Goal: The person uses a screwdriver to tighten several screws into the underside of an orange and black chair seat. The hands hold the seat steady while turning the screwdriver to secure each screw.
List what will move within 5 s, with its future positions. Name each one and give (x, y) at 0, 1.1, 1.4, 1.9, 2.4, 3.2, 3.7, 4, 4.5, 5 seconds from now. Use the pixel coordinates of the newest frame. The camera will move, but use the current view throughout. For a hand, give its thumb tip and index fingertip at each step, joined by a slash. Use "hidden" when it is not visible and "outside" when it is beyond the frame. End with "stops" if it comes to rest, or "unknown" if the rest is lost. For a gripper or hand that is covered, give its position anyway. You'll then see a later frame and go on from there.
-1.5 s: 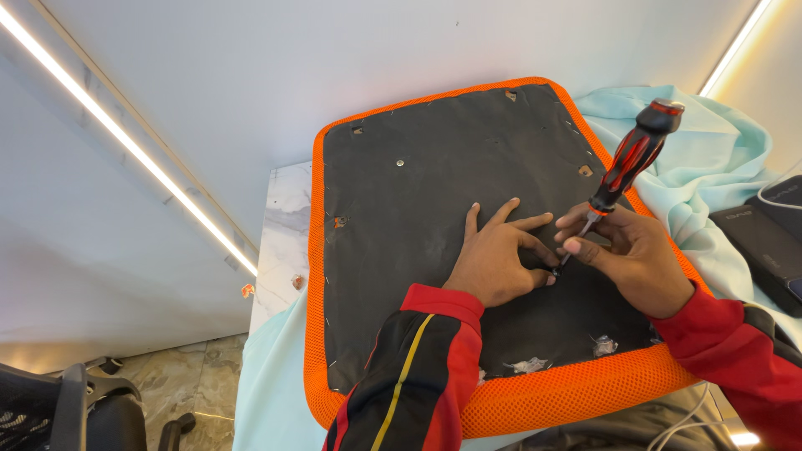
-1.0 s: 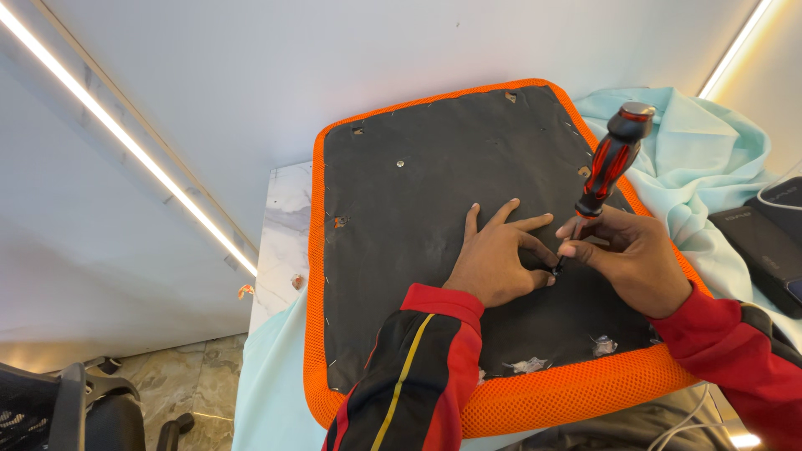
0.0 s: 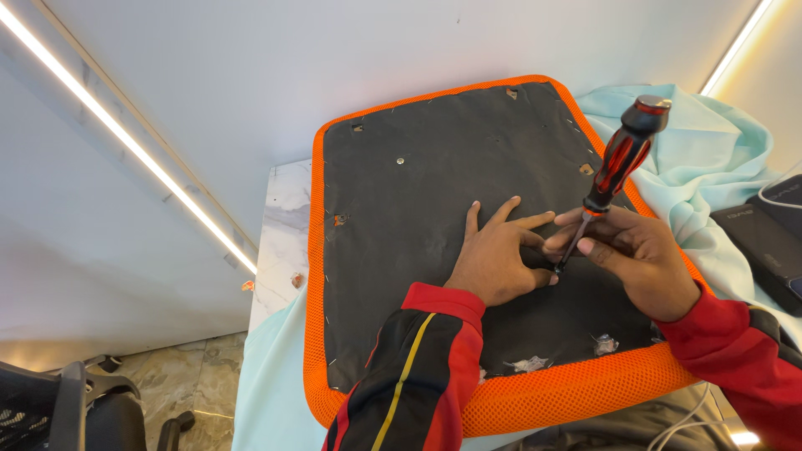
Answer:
red and black screwdriver: (608, 183) (632, 186) (615, 175) (624, 187) (617, 185) (612, 179) (622, 186) (621, 173) (630, 183) (639, 188)
right hand: (585, 249)/(568, 224) (579, 246)/(580, 212) (579, 244)/(577, 212) (574, 249)/(574, 233) (579, 244)/(573, 222) (576, 247)/(574, 230) (577, 248)/(578, 232) (587, 238)/(575, 222) (581, 242)/(584, 229) (581, 246)/(583, 226)

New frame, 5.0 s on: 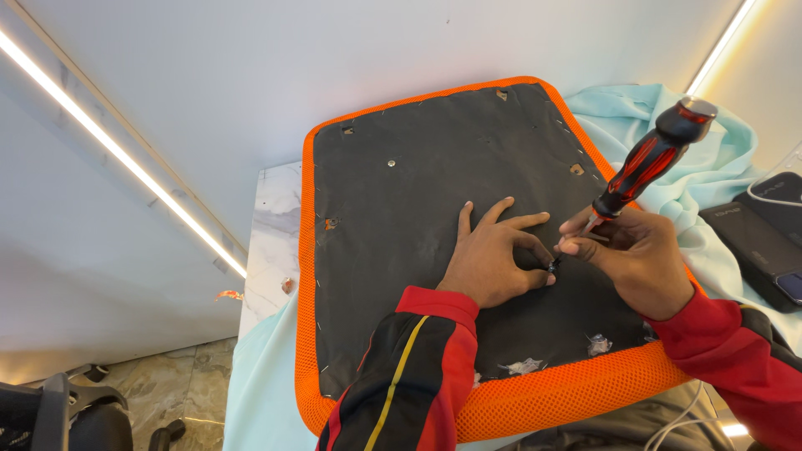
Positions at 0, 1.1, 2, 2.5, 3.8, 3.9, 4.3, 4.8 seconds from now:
red and black screwdriver: (624, 187) (602, 172) (619, 171) (602, 183) (604, 183) (596, 176) (605, 173) (613, 170)
left hand: (551, 288)/(545, 272) (536, 273)/(545, 268) (547, 287)/(544, 268) (552, 289)/(544, 268) stops
right hand: (569, 245)/(571, 226) (580, 238)/(565, 219) (583, 236)/(569, 218) (576, 243)/(566, 232) (571, 246)/(561, 236) (572, 244)/(558, 234) stops

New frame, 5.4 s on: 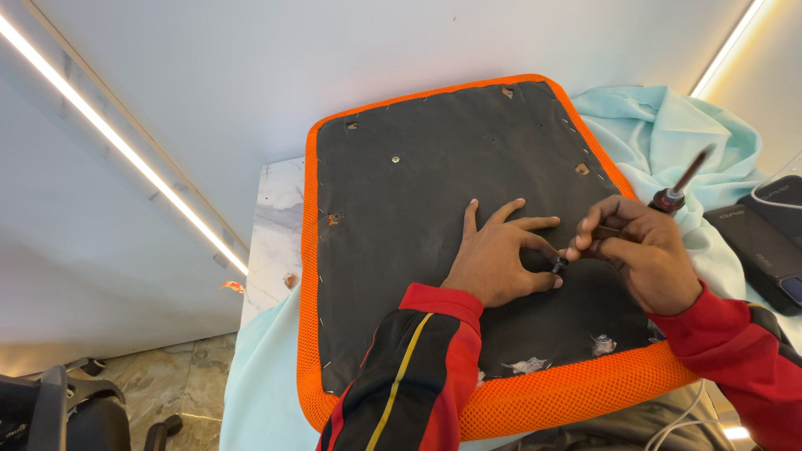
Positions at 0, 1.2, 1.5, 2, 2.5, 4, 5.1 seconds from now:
red and black screwdriver: (659, 208) (724, 263) (734, 205) (614, 188) (638, 177) (620, 189) (611, 189)
left hand: (558, 290)/(555, 269) (562, 274)/(552, 242) (518, 211)/(517, 202) (202, 227)/(199, 226) (143, 233)/(145, 226) (568, 291)/(565, 263) (557, 290)/(557, 254)
right hand: (603, 249)/(591, 230) (722, 264)/(710, 242) (702, 219)/(752, 182) (580, 217)/(590, 175) (591, 229)/(600, 221) (574, 248)/(586, 227) (572, 248)/(580, 224)

